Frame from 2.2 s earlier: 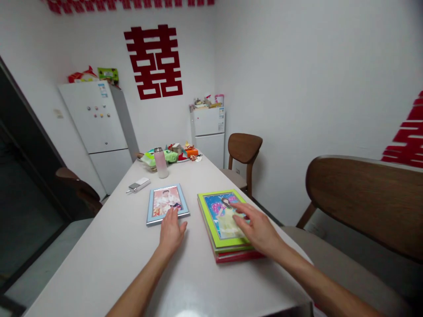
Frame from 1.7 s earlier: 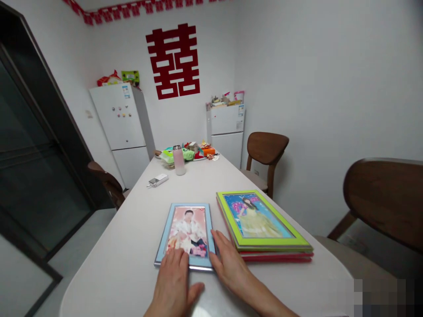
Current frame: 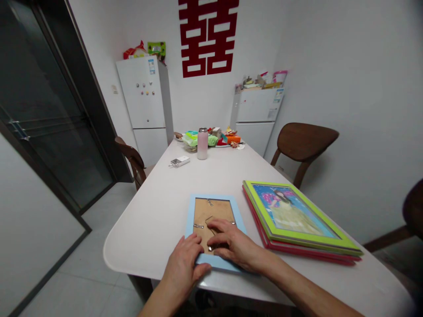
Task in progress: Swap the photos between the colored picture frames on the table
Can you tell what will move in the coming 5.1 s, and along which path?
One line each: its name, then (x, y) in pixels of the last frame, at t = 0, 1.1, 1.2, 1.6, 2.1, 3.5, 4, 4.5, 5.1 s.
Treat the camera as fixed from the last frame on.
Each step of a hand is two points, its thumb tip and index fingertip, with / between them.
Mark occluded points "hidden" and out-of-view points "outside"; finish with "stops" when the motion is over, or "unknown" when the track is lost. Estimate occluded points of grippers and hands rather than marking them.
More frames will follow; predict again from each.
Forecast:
light blue picture frame: (215, 229) (219, 236) (218, 236) (219, 229) (213, 225) (216, 225) (212, 223) (211, 227) (202, 221)
brown backing board with stand: (215, 226) (215, 226) (215, 226) (215, 226) (215, 226) (162, 228) (150, 231) stops
pink portrait photo with cream backing paper: hidden hidden hidden hidden hidden (217, 223) (207, 210) (181, 220) (180, 220)
left hand: (206, 266)/(205, 253) (208, 268)/(205, 254) (208, 270)/(206, 252) (210, 269)/(207, 246) (213, 267)/(209, 237) (152, 222)/(148, 213) (216, 235)/(218, 211) (164, 234)/(163, 222) (191, 252)/(190, 223)
right hand: (216, 251)/(209, 248) (220, 219)/(214, 217) (231, 221)/(225, 222) (225, 211)/(220, 213) (211, 205)/(210, 199) (238, 220)/(237, 203) (228, 211)/(232, 194) (234, 221)/(232, 212) (193, 221)/(191, 211)

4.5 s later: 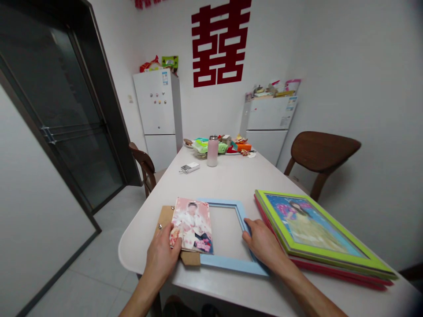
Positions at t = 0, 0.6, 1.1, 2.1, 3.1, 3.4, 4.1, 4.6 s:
light blue picture frame: (226, 232) (223, 224) (223, 224) (223, 224) (223, 224) (223, 224) (226, 224) (226, 222)
brown backing board with stand: (166, 225) (166, 225) (166, 225) (166, 225) (206, 225) (223, 228) stops
pink portrait photo with cream backing paper: (192, 225) (191, 225) (213, 220) (220, 228) (228, 212) hidden hidden hidden
left hand: (177, 237)/(176, 225) (204, 257)/(202, 229) (199, 224)/(198, 212) (218, 258)/(216, 241) (201, 252)/(200, 228) (221, 257)/(217, 235) (225, 270)/(219, 253) (222, 265)/(217, 238)
right hand: (247, 230)/(244, 220) (206, 227)/(202, 217) unknown

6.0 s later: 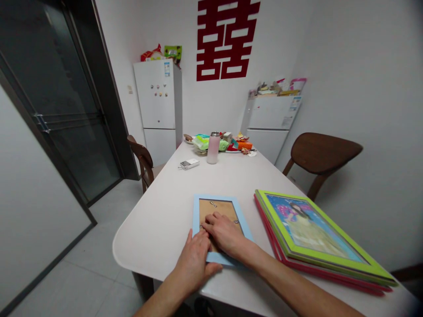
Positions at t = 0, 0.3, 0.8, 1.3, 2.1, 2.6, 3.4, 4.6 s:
light blue picture frame: (220, 226) (220, 227) (220, 226) (240, 220) (337, 214) (319, 221) (230, 183) (230, 183)
brown backing board with stand: (219, 221) (219, 221) (219, 221) (233, 218) hidden hidden hidden hidden
pink portrait photo with cream backing paper: hidden hidden hidden hidden (328, 212) (315, 219) (230, 182) (230, 182)
green picture frame with photo: (309, 229) (309, 229) (309, 229) (309, 229) (309, 229) (328, 266) (230, 184) (230, 184)
red picture frame: (332, 277) (332, 277) (332, 277) (332, 277) (332, 277) (341, 276) (243, 208) (243, 208)
left hand: (220, 270)/(216, 248) (219, 269)/(215, 248) (222, 272)/(216, 240) (224, 251)/(216, 248) (305, 232)/(294, 214) (300, 255)/(289, 227) (208, 198)/(201, 183) (216, 179)/(230, 204)
right hand: (205, 231)/(204, 231) (211, 213)/(209, 215) (213, 201)/(215, 203) (249, 211)/(234, 210) (343, 214)/(331, 205) (349, 235)/(333, 240) unknown

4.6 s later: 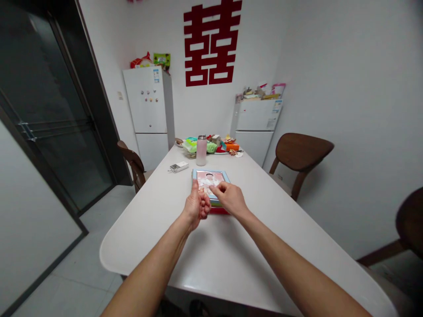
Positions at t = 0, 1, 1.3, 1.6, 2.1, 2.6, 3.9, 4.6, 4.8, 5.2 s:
light blue picture frame: (211, 184) (242, 263) (224, 258) (221, 244) (221, 242) (222, 243) (222, 244) (221, 242) (222, 243) (224, 249)
brown backing board with stand: hidden (242, 262) (224, 256) (220, 242) (221, 240) (220, 242) (220, 242) (221, 239) (222, 239) (217, 234)
left hand: (196, 180)/(208, 203) outside/(259, 277) outside/(252, 280) (246, 300)/(246, 266) (249, 299)/(246, 263) (214, 273)/(204, 235) (214, 270)/(198, 233) (209, 258)/(200, 233) (209, 257)/(200, 233) (203, 237)/(196, 220)

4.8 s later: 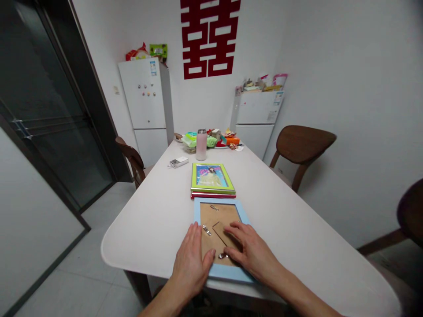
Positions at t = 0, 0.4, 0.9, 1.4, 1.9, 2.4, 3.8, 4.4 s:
light blue picture frame: (223, 236) (226, 241) (225, 236) (233, 235) (237, 237) (236, 238) (226, 240) (226, 240)
brown backing board with stand: (223, 232) (218, 228) (169, 228) (172, 231) (164, 230) stops
pink portrait photo with cream backing paper: hidden hidden (224, 234) (233, 233) (227, 217) (196, 230) (232, 232) (232, 233)
left hand: (210, 250)/(200, 227) (204, 231)/(197, 214) (158, 223)/(156, 214) (170, 226)/(166, 210) (243, 228)/(229, 197) (175, 232)/(174, 212) (205, 235)/(199, 215) (222, 266)/(221, 244)
right hand: (226, 248)/(221, 233) (226, 238)/(220, 225) (245, 228)/(246, 214) (253, 222)/(253, 206) (248, 217)/(252, 201) (253, 223)/(252, 214) (243, 219)/(237, 207) (243, 215)/(239, 205)

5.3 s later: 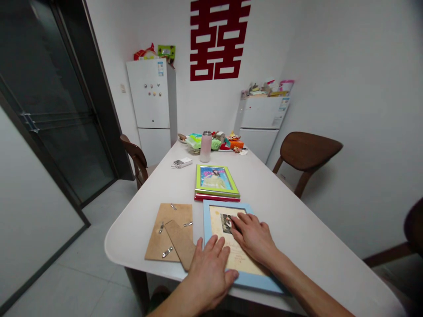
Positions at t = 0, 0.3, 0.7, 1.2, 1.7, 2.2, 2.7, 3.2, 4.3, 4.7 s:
brown backing board with stand: (171, 232) (174, 235) (169, 234) (224, 236) (233, 237) stops
left hand: (238, 274)/(235, 249) (184, 267)/(181, 237) (165, 262)/(161, 235) (220, 275)/(212, 234) (228, 267)/(223, 244) (237, 288)/(222, 247) (237, 292)/(221, 247) (238, 291)/(222, 248) (235, 292)/(222, 260) (230, 291)/(221, 263)
right hand: (234, 228)/(231, 220) (208, 238)/(206, 229) (181, 253)/(177, 231) (244, 256)/(233, 240) (252, 264)/(242, 246) (253, 239)/(245, 231) (256, 237)/(248, 233) (241, 267)/(231, 268) (220, 228)/(215, 229) (226, 208)/(225, 211)

